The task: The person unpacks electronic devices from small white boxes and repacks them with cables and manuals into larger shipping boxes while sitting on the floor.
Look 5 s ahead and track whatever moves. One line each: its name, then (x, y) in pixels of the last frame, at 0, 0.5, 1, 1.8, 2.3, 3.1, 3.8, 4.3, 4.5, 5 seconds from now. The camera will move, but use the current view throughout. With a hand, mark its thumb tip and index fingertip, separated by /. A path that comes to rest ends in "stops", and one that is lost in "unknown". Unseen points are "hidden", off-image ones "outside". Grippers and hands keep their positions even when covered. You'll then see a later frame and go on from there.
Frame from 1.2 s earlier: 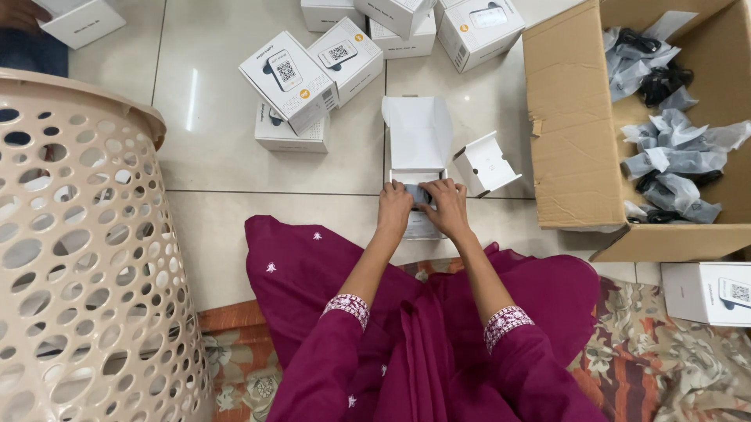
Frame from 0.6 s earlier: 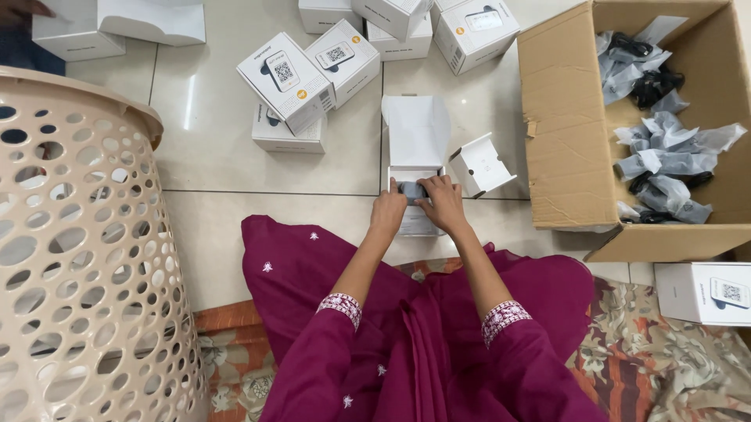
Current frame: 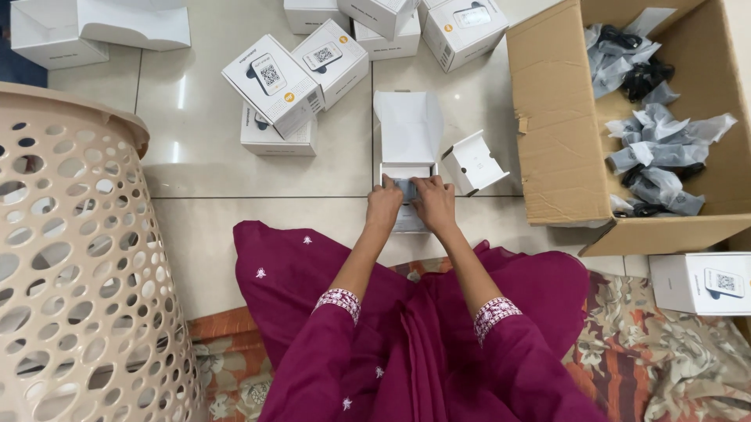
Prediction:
white product box with hinged lid: (408, 182) (408, 187) (412, 183) (413, 211) (413, 211) (413, 211) (413, 211) (403, 195) (399, 189) (404, 177)
white cardboard insert: (474, 163) (474, 163) (473, 160) (433, 183) (408, 201) (404, 190) (399, 191) (401, 192) (397, 185) (403, 182)
left hand: (387, 195)/(388, 189) (389, 201)/(390, 185) (404, 202)/(408, 169) (396, 203)/(411, 150) (383, 213)/(390, 162) (378, 210)/(382, 155) (374, 209)/(377, 155) (381, 211)/(384, 153) (373, 193)/(373, 173) (393, 206)/(365, 165)
right hand: (414, 204)/(411, 181) (410, 205)/(411, 179) (433, 182)/(447, 156) (458, 210)/(448, 154) (431, 222)/(419, 174) (435, 212)/(428, 159) (429, 205)/(418, 162) (430, 216)/(424, 170) (418, 205)/(418, 192) (398, 189)/(432, 134)

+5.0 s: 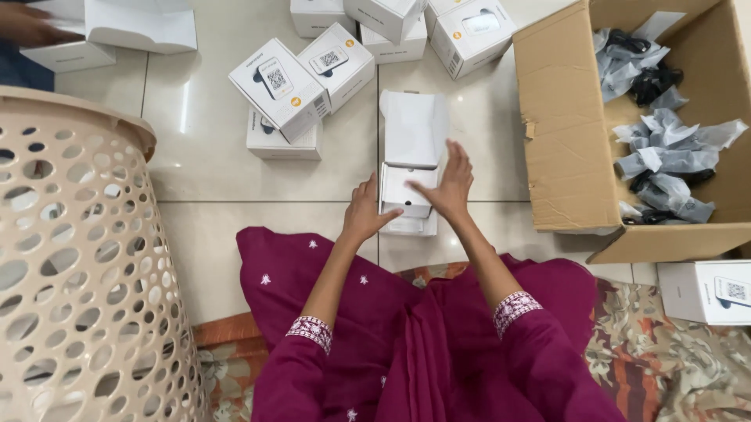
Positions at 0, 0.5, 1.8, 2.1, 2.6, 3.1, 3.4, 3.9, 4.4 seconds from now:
white product box with hinged lid: (410, 188) (410, 186) (437, 244) (435, 234) (420, 213) (421, 239) (426, 219) (436, 238) (431, 242)
left hand: (398, 214)/(371, 172) (378, 168)/(373, 172) (400, 227)/(384, 190) (399, 229)/(389, 205) (390, 214)/(378, 206) (391, 190)/(388, 201) (398, 169)/(392, 180) (404, 189)/(396, 190) (396, 190)/(366, 168)
right hand: (404, 197)/(438, 143) (448, 169)/(456, 145) (445, 229)/(457, 189) (437, 243)/(452, 206) (448, 215)/(440, 192) (458, 189)/(449, 178) (457, 162)/(454, 170) (451, 179)/(444, 158) (442, 191)/(438, 167)

